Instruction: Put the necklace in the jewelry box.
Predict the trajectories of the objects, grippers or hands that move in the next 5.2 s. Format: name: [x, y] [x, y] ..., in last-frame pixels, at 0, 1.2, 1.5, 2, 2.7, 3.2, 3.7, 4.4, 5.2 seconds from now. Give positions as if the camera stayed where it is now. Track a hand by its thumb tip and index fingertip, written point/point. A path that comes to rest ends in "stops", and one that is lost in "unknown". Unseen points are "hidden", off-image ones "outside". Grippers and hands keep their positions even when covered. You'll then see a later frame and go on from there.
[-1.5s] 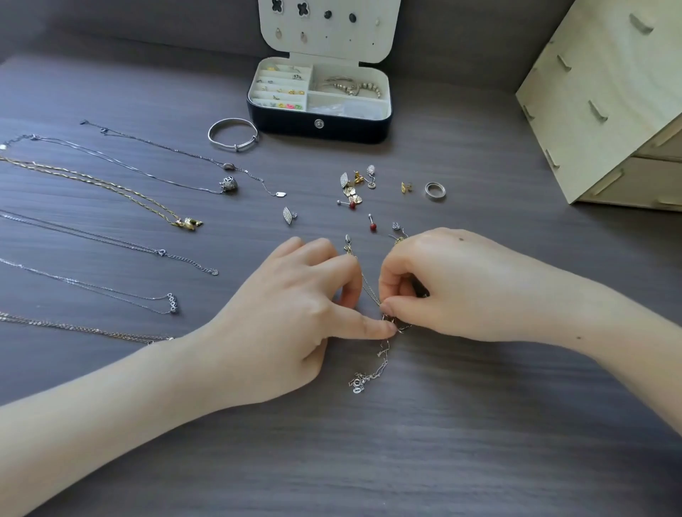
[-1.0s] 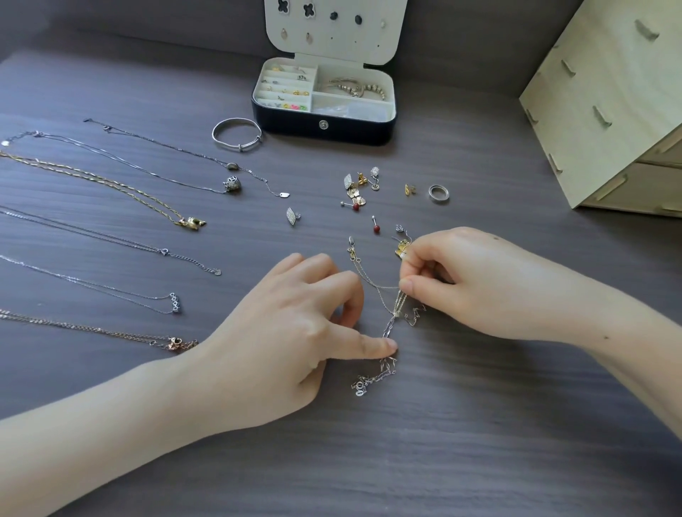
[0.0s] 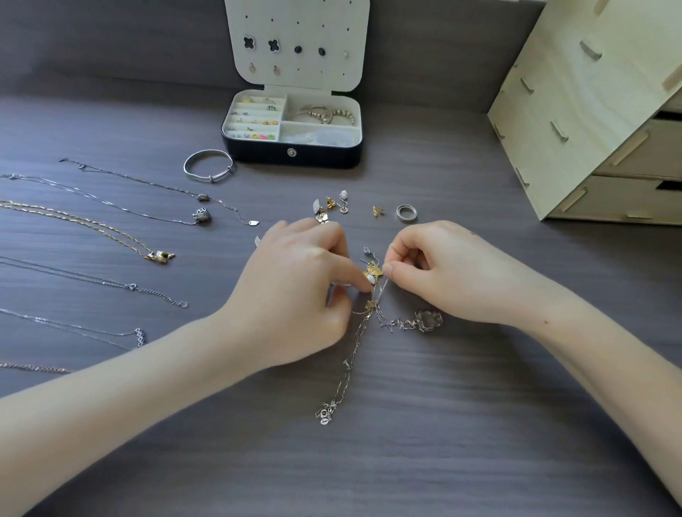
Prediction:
gold necklace with butterfly pendant: [375, 282] [378, 284] [379, 278] [353, 305] [334, 326] [352, 320] [334, 357] [306, 412] [321, 369]
silver link necklace with large flat pendant: [364, 328] [364, 328] [364, 328] [364, 328] [371, 322] [384, 285] [380, 172] [398, 232] [428, 326]
left hand: [343, 286]/[374, 297] [369, 258]/[360, 267] [382, 266]/[368, 275] [321, 321]/[314, 313] [307, 306]/[303, 313] [338, 361]/[354, 367] [323, 375]/[344, 388] [300, 391]/[321, 410] [375, 290]/[373, 302]
right hand: [381, 260]/[389, 277] [393, 255]/[398, 275] [398, 258]/[401, 275] [396, 260]/[399, 274] [411, 342]/[432, 327] [403, 191]/[438, 176] outside outside [541, 277]/[522, 285]

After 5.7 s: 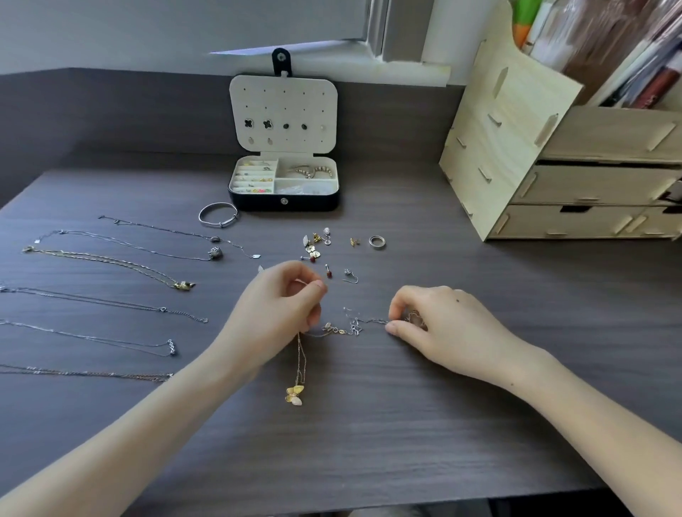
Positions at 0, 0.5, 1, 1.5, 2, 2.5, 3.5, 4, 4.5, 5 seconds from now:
gold necklace with butterfly pendant: [300, 362] [290, 362] [303, 352] [303, 352] [303, 352] [303, 352] [302, 350] [308, 360] [244, 272] [79, 390]
silver link necklace with large flat pendant: [375, 322] [413, 250] [365, 275] [181, 154] [170, 211] [191, 219] [200, 221] stops
left hand: [320, 282]/[323, 291] [290, 299]/[294, 309] [359, 291]/[360, 234] [146, 234]/[169, 253] [108, 184]/[109, 190] [147, 205]/[145, 205] [292, 306]/[291, 309] [344, 287]/[338, 285] [205, 156]/[203, 172] outside
right hand: [382, 312]/[387, 311] [413, 226]/[434, 256] [353, 247]/[359, 264] [197, 64]/[200, 82] [223, 220]/[218, 223] [240, 214]/[229, 212] [319, 322]/[325, 320] [322, 259]/[327, 269] [259, 322]/[241, 316] [158, 404]/[157, 408]

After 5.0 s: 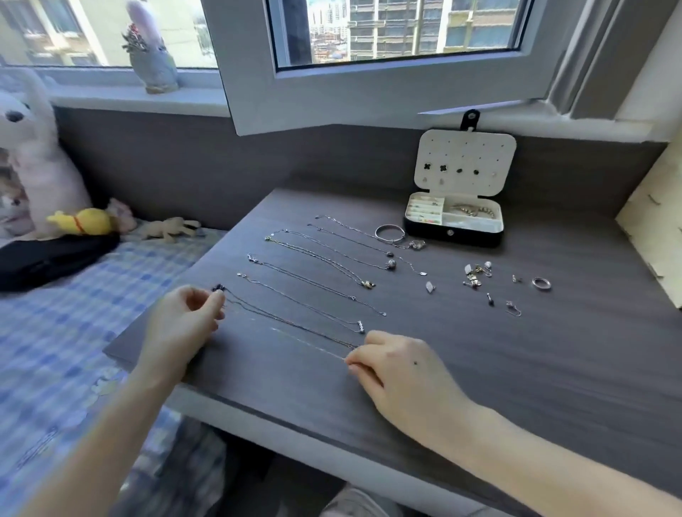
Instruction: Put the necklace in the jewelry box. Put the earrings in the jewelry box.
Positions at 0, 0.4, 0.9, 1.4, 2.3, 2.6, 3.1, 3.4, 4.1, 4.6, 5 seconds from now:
gold necklace with butterfly pendant: [298, 338] [284, 345] [257, 338] [257, 338] [257, 338] [257, 338] [257, 338] [257, 338] [257, 338] hidden hidden
silver link necklace with large flat pendant: [368, 235] [368, 235] [368, 235] [368, 235] [368, 235] [368, 235] [368, 235] [323, 215] [391, 194] [443, 172] [514, 91]
left hand: [223, 288]/[221, 306] [214, 293]/[204, 297] [346, 230]/[349, 231] [401, 170]/[405, 172] [407, 144]/[426, 128] [384, 157]/[412, 147] [298, 196]/[310, 200] [305, 206]/[314, 208] [377, 172]/[378, 181] [470, 48]/[474, 42] [455, 108]/[474, 108]
right hand: [355, 364]/[349, 368] [345, 373]/[358, 387] [473, 279]/[471, 286] [492, 185]/[491, 187] [471, 142]/[476, 155] [471, 219]/[468, 216] [346, 204]/[347, 209] [330, 209]/[333, 207] [391, 159]/[389, 158] [449, 72]/[457, 91] outside

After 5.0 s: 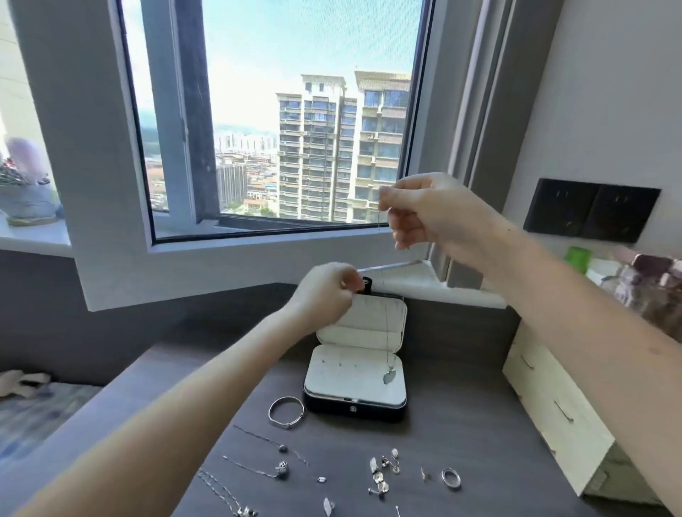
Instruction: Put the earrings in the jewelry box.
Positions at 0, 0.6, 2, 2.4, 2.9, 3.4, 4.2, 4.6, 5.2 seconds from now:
silver link necklace with large flat pendant: [388, 309] [370, 279] [392, 311] [384, 330] [393, 335] [388, 328] [384, 337] stops
thin silver necklace with small bead: [269, 440] [269, 440] [269, 440] [269, 440] [269, 440] [269, 440] [269, 440] [269, 440] [207, 406]
black jewelry box with white lining: [358, 355] [359, 357] [376, 385] stops
left hand: [346, 285]/[364, 285] [336, 336]/[344, 327] [373, 338]/[372, 345] [368, 327]/[368, 335] [380, 312]/[382, 319] [375, 311]/[365, 324] [323, 337]/[330, 341] [223, 380]/[228, 384] [178, 392]/[181, 396]
right hand: [374, 190]/[375, 210] [382, 191]/[380, 199] [398, 243]/[394, 253] [385, 286]/[387, 295] [386, 307]/[387, 316] [399, 317]/[404, 334] [399, 334]/[387, 331] [288, 416]/[287, 420] [208, 397]/[218, 393]

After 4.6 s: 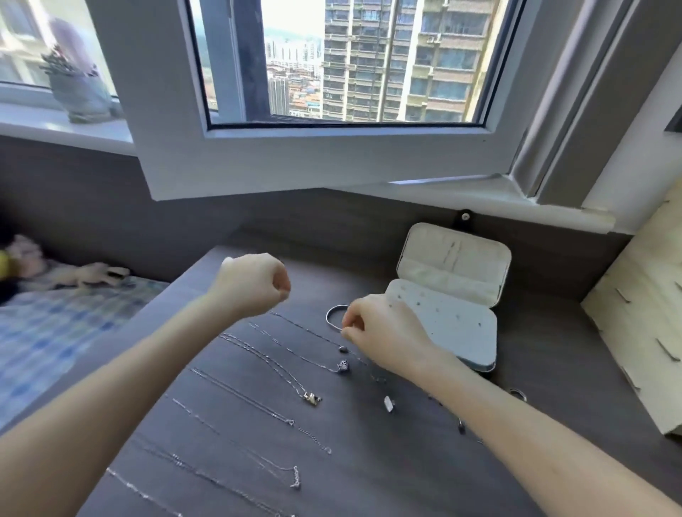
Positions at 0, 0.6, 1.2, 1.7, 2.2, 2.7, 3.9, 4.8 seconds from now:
thin silver necklace with small bead: [318, 336] [264, 308] [310, 333] [359, 264] [432, 262] [435, 310] [507, 222] [469, 236]
left hand: [281, 283]/[286, 288] [239, 291]/[242, 295] [296, 281]/[285, 290] [374, 217]/[374, 220] [456, 187]/[453, 181] [452, 240]/[458, 229] [441, 261]/[464, 254] [459, 276]/[454, 281]
right hand: [347, 322]/[345, 327] [267, 299]/[275, 297] [283, 274]/[283, 286] [395, 209]/[387, 219] [473, 150]/[462, 161] [446, 239]/[453, 257] [510, 118]/[509, 142] [477, 212]/[478, 227]

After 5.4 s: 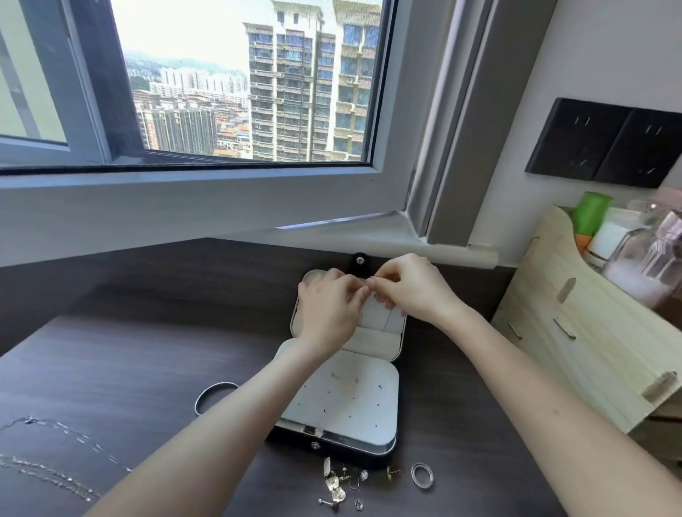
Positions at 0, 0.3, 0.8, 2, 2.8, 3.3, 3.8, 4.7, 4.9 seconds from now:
thin silver necklace with small bead: [367, 293] [375, 294] [372, 305] [329, 327] [329, 327] [329, 327] [329, 327] hidden hidden
silver necklace with ornate ball pendant: [85, 439] [85, 439] [85, 439] [147, 480] [122, 469] [142, 386] [219, 404] outside outside
left hand: [364, 277]/[363, 282] [367, 290]/[356, 305] [359, 288]/[345, 296] [60, 433]/[72, 434] [161, 409]/[173, 412] [176, 386]/[160, 386] [148, 341]/[149, 367] [413, 464]/[456, 412] [402, 330]/[449, 352]
right hand: [368, 278]/[371, 292] [388, 279]/[392, 291] [380, 294]/[385, 306] [199, 471]/[215, 446] [143, 401]/[151, 391] [111, 352]/[126, 352] [358, 392]/[356, 399] [376, 506]/[366, 512] [386, 434]/[410, 466]

